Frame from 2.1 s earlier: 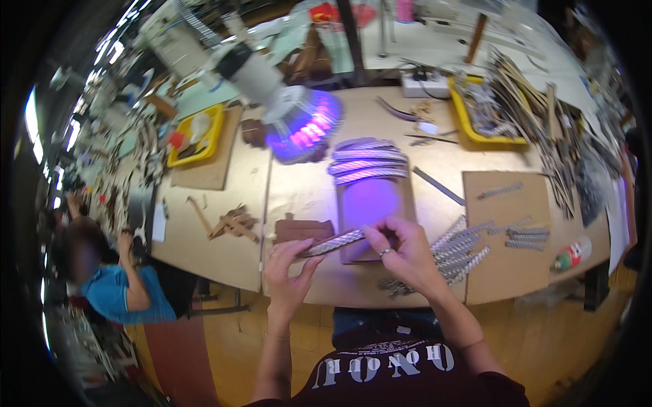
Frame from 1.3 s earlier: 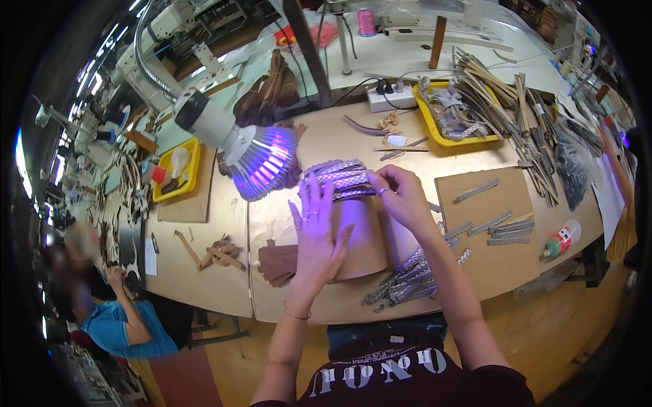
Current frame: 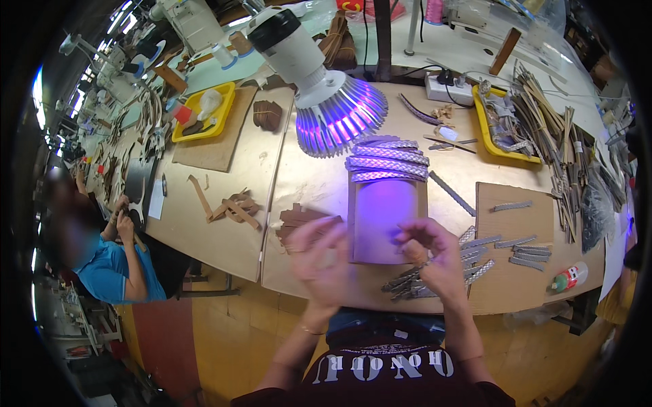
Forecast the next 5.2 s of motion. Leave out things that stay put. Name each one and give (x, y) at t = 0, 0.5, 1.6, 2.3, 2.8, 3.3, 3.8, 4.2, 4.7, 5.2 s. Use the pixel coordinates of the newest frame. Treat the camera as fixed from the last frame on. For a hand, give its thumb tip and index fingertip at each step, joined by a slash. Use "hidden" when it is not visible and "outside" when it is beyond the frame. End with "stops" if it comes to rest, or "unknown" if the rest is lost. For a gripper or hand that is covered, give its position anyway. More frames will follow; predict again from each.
brown backing strip: (318, 226) (385, 221) (390, 215) (386, 219) stops
silver braided strip: hidden hidden (446, 251) (466, 259) (478, 257) (416, 258) (396, 225) (384, 201) (381, 205) (385, 235)
left hand: (343, 241)/(336, 223) (389, 254)/(368, 214) (386, 253)/(372, 217) (423, 269)/(427, 257) (432, 271)/(436, 252) (400, 258)/(399, 230) (357, 220)/(377, 201) (354, 196)/(355, 177) (362, 205)/(362, 182) (375, 237)/(370, 225)
right hand: (399, 239)/(402, 228) (410, 216)/(419, 196) (456, 254)/(454, 244) (478, 267)/(477, 265) (507, 268)/(510, 264) (444, 272)/(439, 262) (422, 238)/(419, 226) (408, 210)/(404, 204) (402, 214)/(407, 203) (392, 232)/(396, 222)

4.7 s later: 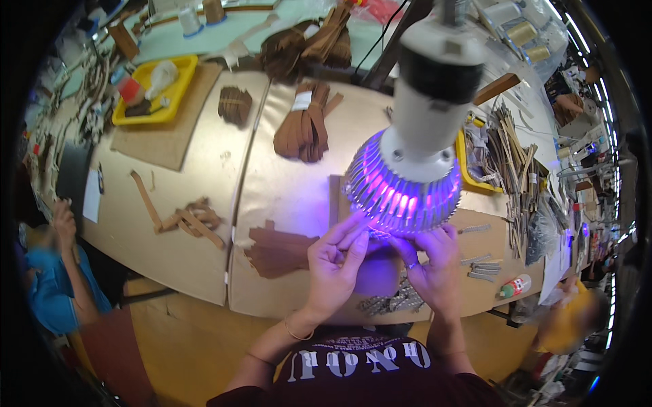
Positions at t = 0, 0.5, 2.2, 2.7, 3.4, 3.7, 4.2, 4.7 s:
silver braided strip: (379, 236) (376, 262) (380, 241) (380, 238) (377, 238) (383, 239) (384, 242) (376, 247)
left hand: (362, 237)/(358, 209) (362, 262)/(357, 250) (366, 251)/(357, 230) (366, 248)/(358, 228) (359, 262)/(359, 240) (364, 264)/(369, 243) (359, 266)/(364, 244) (371, 282)/(369, 252)
right hand: (398, 246)/(404, 235) (386, 262)/(390, 252) (392, 244)/(396, 232) (395, 241)/(397, 225) (389, 241)/(391, 230) (398, 241)/(409, 239) (396, 239)/(403, 242) (377, 247)/(390, 245)

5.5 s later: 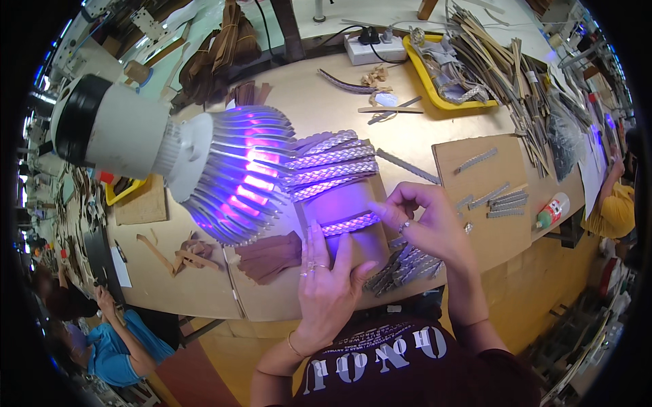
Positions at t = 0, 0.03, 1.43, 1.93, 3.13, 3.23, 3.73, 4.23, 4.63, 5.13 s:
silver braided strip: (347, 225) (348, 224) (341, 225) (327, 178) stops
brown backing strip: hidden hidden hidden hidden (263, 254) (276, 249) (352, 212) (347, 214) (346, 214) (341, 215)
silver braided strip: hidden hidden hidden hidden hidden hidden hidden hidden (408, 232) (445, 186)
left hand: (373, 261)/(344, 234) (372, 260)/(344, 233) (374, 266)/(343, 233) (297, 250)/(286, 239) (219, 256)/(223, 252) (268, 252)/(265, 248) (328, 256)/(312, 236) (344, 265)/(327, 226) (339, 270)/(322, 228) (333, 264)/(320, 249)
right hand: (376, 211)/(389, 219) (376, 210)/(390, 218) (368, 204)/(372, 209) (390, 140)/(400, 132) (337, 264)/(339, 243) (349, 251)/(350, 225) (387, 194)/(385, 175) (382, 194)/(383, 181) (410, 235)/(413, 218) (447, 173)/(434, 172)

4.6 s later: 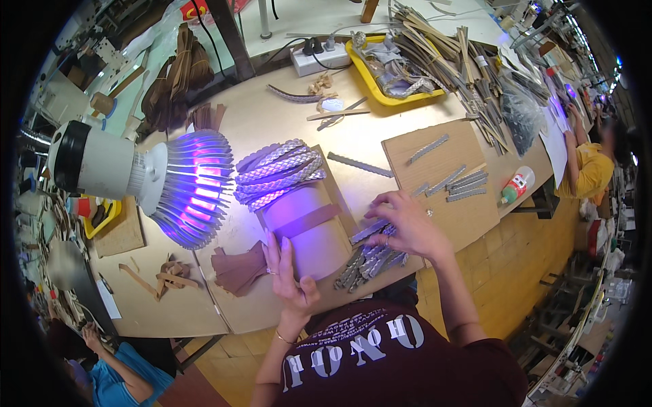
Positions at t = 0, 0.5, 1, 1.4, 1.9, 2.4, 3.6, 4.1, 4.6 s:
brown backing strip: (306, 221) (301, 222) (301, 222) (301, 222) (301, 222) (301, 222) (304, 237) stops
silver braided strip: (371, 230) (397, 181) (318, 198) (306, 203) (327, 220) (309, 221) (302, 229) stops
left hand: (306, 273)/(285, 237) (301, 269)/(286, 256) (278, 266)/(270, 252) (291, 257)/(288, 247) (306, 256)/(304, 252) (292, 238)/(282, 228) (290, 243)/(293, 232) (289, 243)/(294, 233) (282, 245)/(287, 234)
right hand: (373, 233)/(374, 216) (396, 168)/(384, 170) (312, 183)/(304, 187) (298, 184)/(294, 187) (329, 198)/(328, 164) (319, 222)/(309, 207) (301, 229)/(311, 208) stops

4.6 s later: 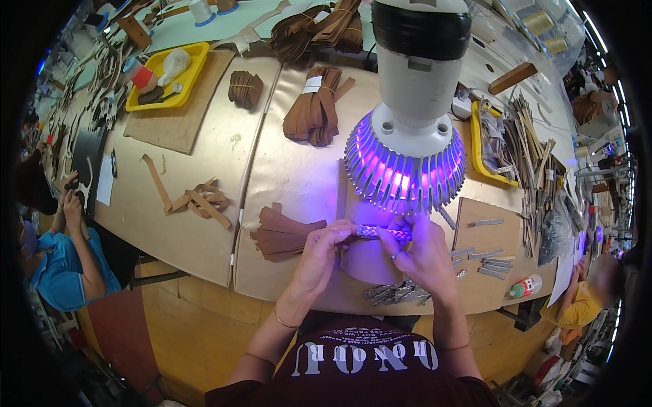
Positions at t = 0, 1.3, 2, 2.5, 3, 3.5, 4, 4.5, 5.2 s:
brown backing strip: (371, 239) hidden hidden (388, 239) hidden hidden hidden hidden hidden
silver braided strip: (381, 233) (384, 234) (381, 230) (402, 234) (401, 233) (388, 230) (390, 233) (391, 231) (387, 224)
left hand: (350, 236)/(359, 229) (360, 239)/(364, 230) (351, 239)/(349, 220) (362, 259)/(371, 237) (358, 258)/(370, 237) (359, 258)/(370, 233) (377, 270)/(386, 236) (379, 270)/(384, 239) (382, 273)/(383, 233)
right hand: (381, 233)/(400, 220) (385, 232)/(402, 215) (379, 230)/(401, 212) (405, 235)/(423, 231) (409, 236)/(420, 242) (395, 234)/(401, 236) (403, 233)/(408, 242) (404, 230)/(405, 239) (406, 219)/(400, 226)

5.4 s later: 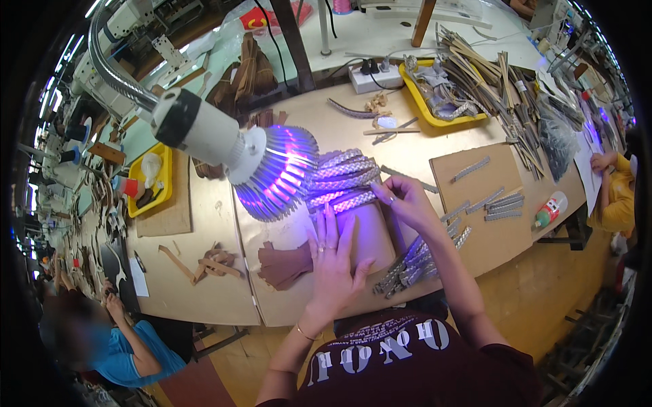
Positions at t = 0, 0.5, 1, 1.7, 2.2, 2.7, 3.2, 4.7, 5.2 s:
brown backing strip: hidden hidden hidden hidden (301, 255) (285, 269) (308, 268) (360, 226) (360, 226)
left hand: (373, 258)/(348, 218) (306, 260)/(298, 249) (335, 243)/(326, 224) (311, 255)/(305, 246) (296, 253)/(296, 248) (301, 272)/(279, 263) (270, 247)/(299, 240) (316, 242)/(315, 235) (301, 263)/(299, 253)
right hand: (373, 190)/(378, 198) (382, 221)/(395, 217) (366, 252)/(386, 214) (384, 243)/(399, 217) (329, 275)/(336, 258) (295, 270)/(300, 267) (332, 255)/(344, 255) (430, 208)/(431, 208) (430, 206)/(435, 194)

